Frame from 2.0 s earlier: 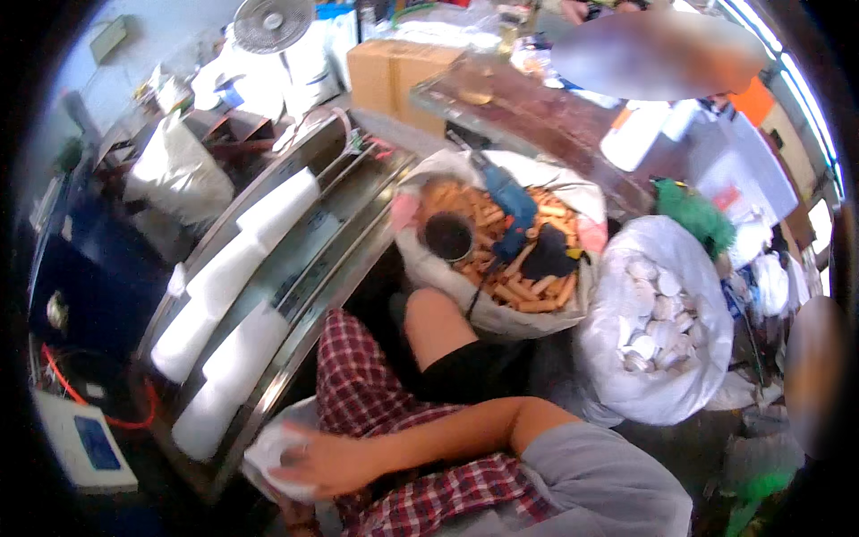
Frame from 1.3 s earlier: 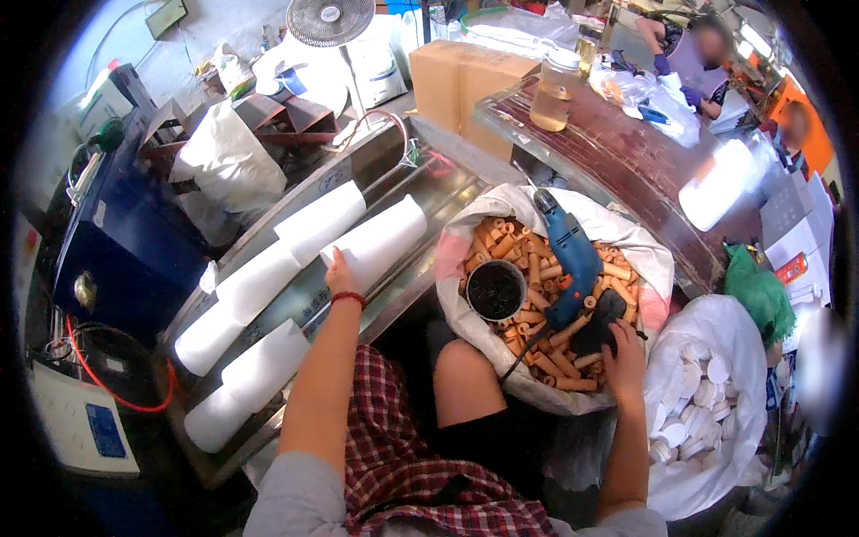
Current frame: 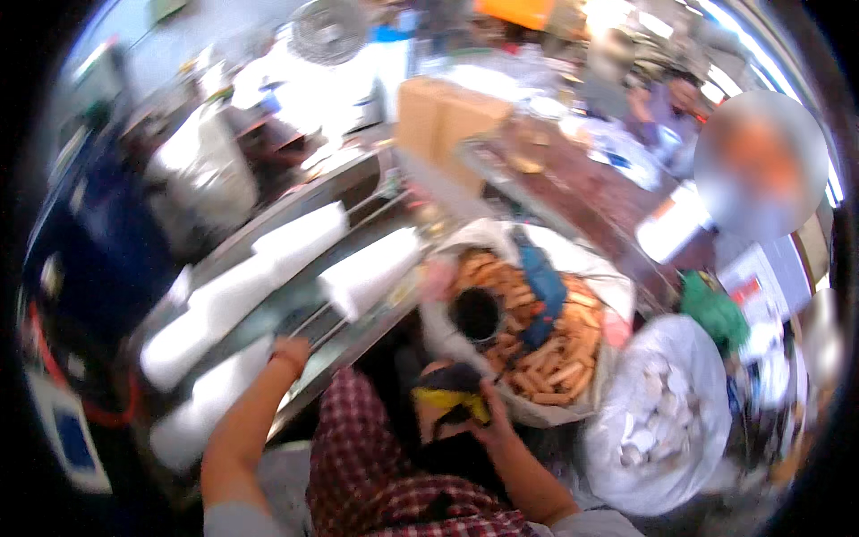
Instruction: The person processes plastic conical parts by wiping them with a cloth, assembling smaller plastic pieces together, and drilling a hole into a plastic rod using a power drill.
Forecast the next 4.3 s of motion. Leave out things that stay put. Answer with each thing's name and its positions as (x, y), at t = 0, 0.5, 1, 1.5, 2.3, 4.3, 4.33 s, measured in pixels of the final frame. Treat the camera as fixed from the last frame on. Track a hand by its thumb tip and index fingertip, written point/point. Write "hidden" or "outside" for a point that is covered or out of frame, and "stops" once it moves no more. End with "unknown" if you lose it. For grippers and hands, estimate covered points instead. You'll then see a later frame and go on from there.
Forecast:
white plastic conical jug: (236, 376) (214, 363) (253, 308) (244, 321) (237, 346) (377, 468) (385, 466)
black and yellow cloth: (451, 395) (457, 386) (271, 279) (189, 332) (255, 283) hidden hidden
left hand: (302, 354)/(301, 350) (268, 345)/(257, 330) (269, 305)/(236, 289) (206, 346)/(207, 332) (245, 373)/(219, 371) (306, 447)/(288, 427) (308, 446)/(290, 426)
right hand: (487, 380)/(469, 375) (462, 403)/(466, 377) (284, 253)/(280, 236) (219, 342)/(202, 314) (236, 290)/(242, 281) (553, 335)/(551, 336) (522, 351)/(521, 349)

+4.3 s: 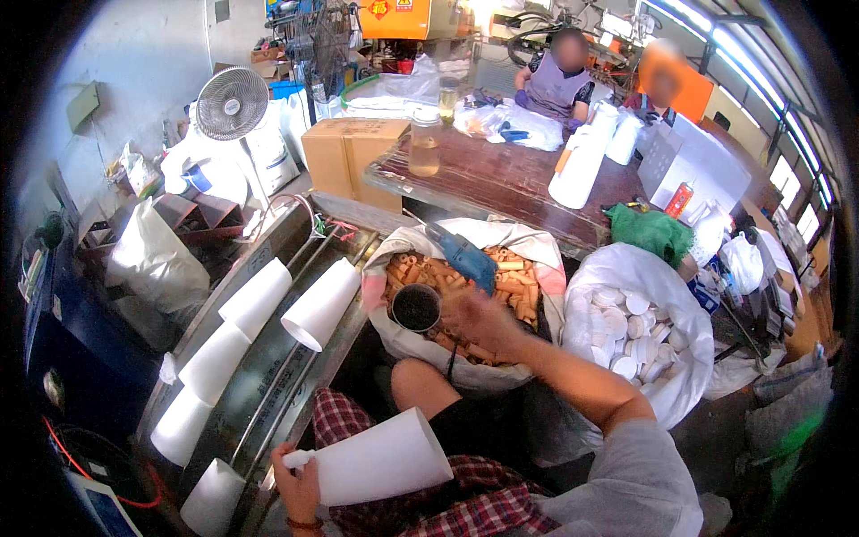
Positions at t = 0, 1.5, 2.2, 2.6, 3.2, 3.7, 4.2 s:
white plastic conical jug: (376, 459) (385, 475) (400, 470) stops
left hand: (307, 463)/(287, 451) (364, 477)/(310, 452) (367, 482)/(308, 458) (363, 482)/(308, 453) (358, 473)/(313, 451) (364, 466)/(315, 442) (375, 472)/(319, 453)
right hand: (448, 320)/(449, 319) (350, 470)/(353, 450) (334, 479)/(342, 470) (341, 465)/(329, 448) (347, 453)/(339, 442) (342, 464)/(348, 445) (338, 480)/(349, 454)

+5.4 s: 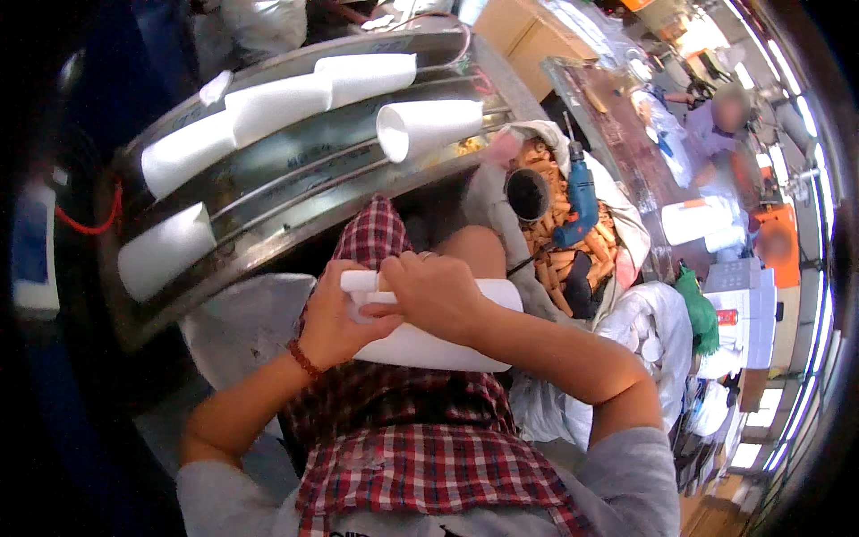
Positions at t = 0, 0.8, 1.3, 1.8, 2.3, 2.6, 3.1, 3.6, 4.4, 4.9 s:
white plastic conical jug: (432, 338) (436, 344) (443, 338) (442, 342) (453, 350) (436, 351) (448, 355) (442, 356) (459, 368) (452, 335)
tan tube handle: (384, 282) (389, 283) (394, 299) (394, 298) (394, 297) (394, 296) (410, 306) hidden hidden (417, 277)
left hand: (394, 323)/(359, 271) (400, 328)/(365, 273) (409, 348)/(368, 282) (404, 323)/(370, 273) (404, 365)/(369, 296) (405, 346)/(370, 288) (422, 362)/(378, 295) (415, 350)/(374, 292) (413, 380)/(392, 323) (431, 297)/(417, 276)
right hand: (369, 310)/(399, 280) (372, 314)/(403, 284) (376, 334)/(394, 309) (371, 306)/(401, 278) (371, 339)/(402, 328) (383, 331)/(408, 300) (393, 336)/(423, 310) (373, 328)/(411, 301) (400, 364)/(403, 326) (633, 348)/(642, 346)

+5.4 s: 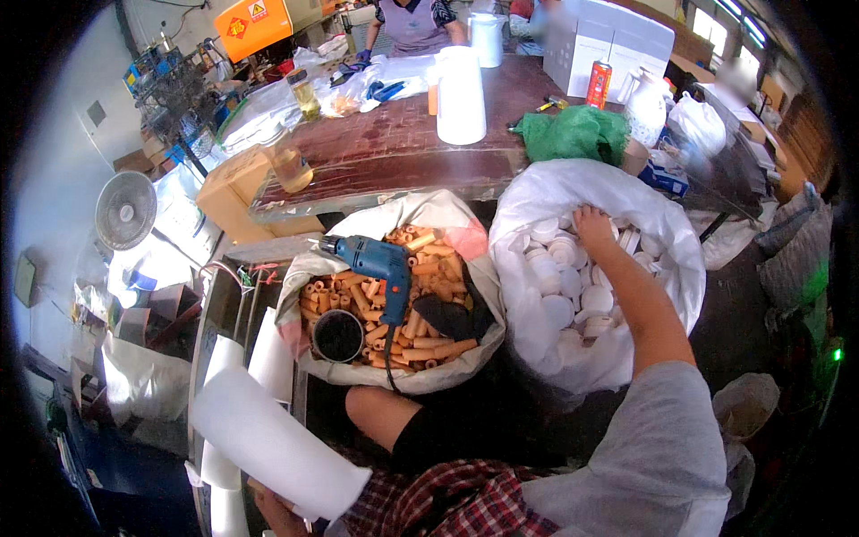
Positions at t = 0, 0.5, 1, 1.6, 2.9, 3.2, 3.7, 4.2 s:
white plastic conical jug: (279, 443) (253, 445) (250, 468) (244, 471) (388, 492) stops
tan tube handle: (322, 494) (309, 497) (295, 500) (294, 505) (346, 474) stops
white plastic lid: hidden (351, 398) (276, 451) (295, 429) hidden hidden hidden hidden
blue power drill: (376, 260) (376, 260) (376, 260) (376, 260) (376, 260) (373, 265) (367, 264) (404, 272)
left hand: (258, 483)/(267, 473) (283, 474)/(285, 463) (288, 486)/(290, 480) (287, 491)/(287, 485) (351, 443)/(344, 432) (346, 351)/(341, 343) (354, 344)/(348, 341) (328, 381)/(327, 376)
right hand: (573, 233)/(570, 212) (392, 416)/(352, 363) (303, 471)/(257, 432) (307, 474)/(293, 458) (399, 280)/(410, 279) (387, 289)/(396, 275) (381, 274)/(379, 282) (434, 291)/(428, 296)

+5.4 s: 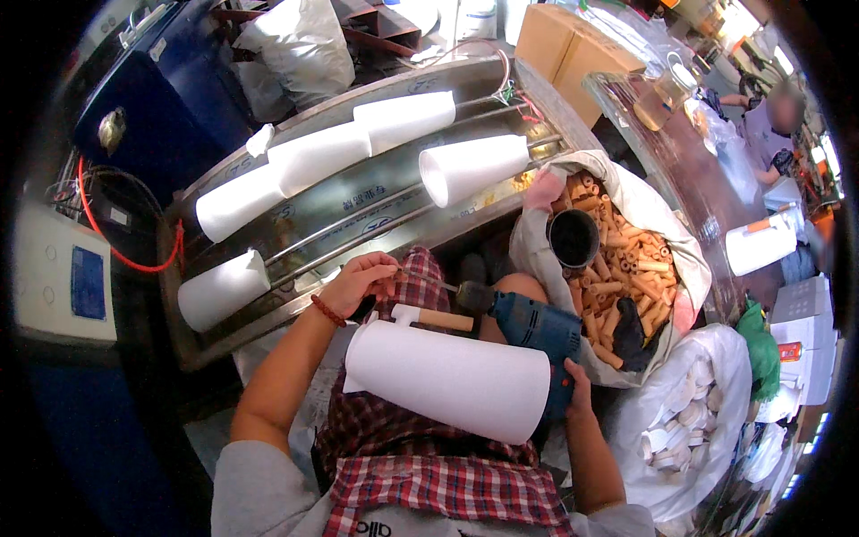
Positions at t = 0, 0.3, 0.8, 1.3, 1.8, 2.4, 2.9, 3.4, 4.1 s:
white plastic conical jug: (448, 381) (448, 381) (457, 395) (375, 372) (361, 368) (396, 380) (406, 416) (429, 425) (498, 416)
tan tube handle: (446, 320) (446, 320) (445, 333) (359, 307) (356, 295) (399, 307) (405, 344) (405, 373) (469, 389)
blue power drill: (534, 326) (536, 327) (538, 327) (536, 328) (536, 332) (534, 332) (552, 346) (648, 254) (636, 222)
left hand: (390, 267)/(394, 269) (389, 268)/(394, 272) (408, 339)/(394, 303) (358, 314)/(359, 311) (350, 297)/(351, 300) (392, 315)/(385, 310) (398, 359)/(388, 344) (408, 380)/(383, 361) (426, 365)/(409, 292)
right hand: (567, 359)/(555, 355) (567, 360)/(556, 356) (570, 359)/(557, 361) (574, 355)/(554, 352) (575, 358)/(554, 353) (577, 356)/(559, 347) (597, 378)/(581, 355) (665, 295)/(647, 289) (470, 354)/(465, 311)

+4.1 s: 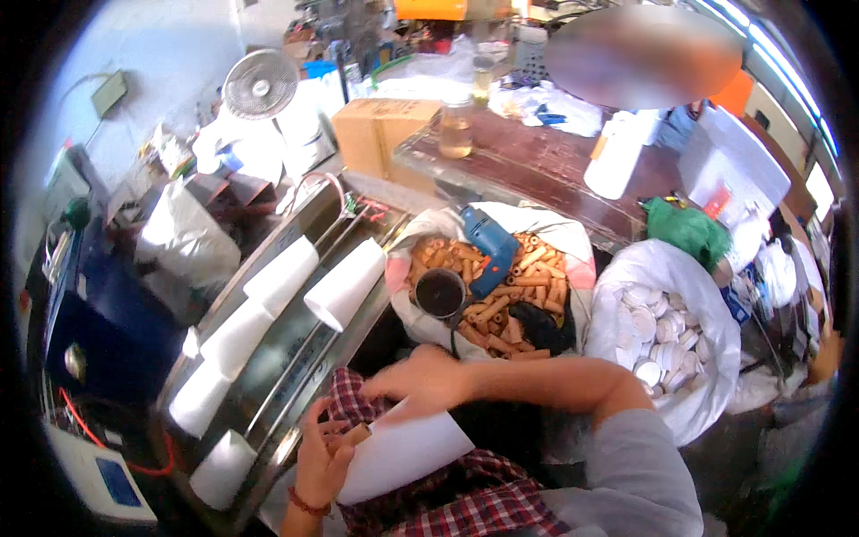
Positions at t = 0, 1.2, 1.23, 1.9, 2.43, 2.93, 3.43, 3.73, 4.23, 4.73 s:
white plastic conical jug: (403, 450) (622, 154) (632, 153) (634, 166) stops
white plastic conical jug: hidden hidden hidden hidden hidden hidden (270, 518) (307, 498) (306, 504) (311, 505)
tan tube handle: (352, 438) (620, 163) (630, 161) stops
left hand: (353, 443)/(322, 402) (240, 516)/(230, 516) (250, 529)/(240, 527) outside (306, 477)/(283, 467) (313, 464)/(292, 451) (313, 463)/(308, 449) (307, 475)/(310, 462) (302, 494)/(310, 480) (276, 510)/(288, 492)
right hand: (386, 422)/(371, 396) (593, 193)/(610, 177) (592, 197)/(606, 182) (416, 471)/(319, 358) outside/(274, 446) (368, 390)/(348, 371) outside/(292, 525) (337, 522)/(305, 505) (333, 526)/(301, 515) (337, 517)/(299, 512)

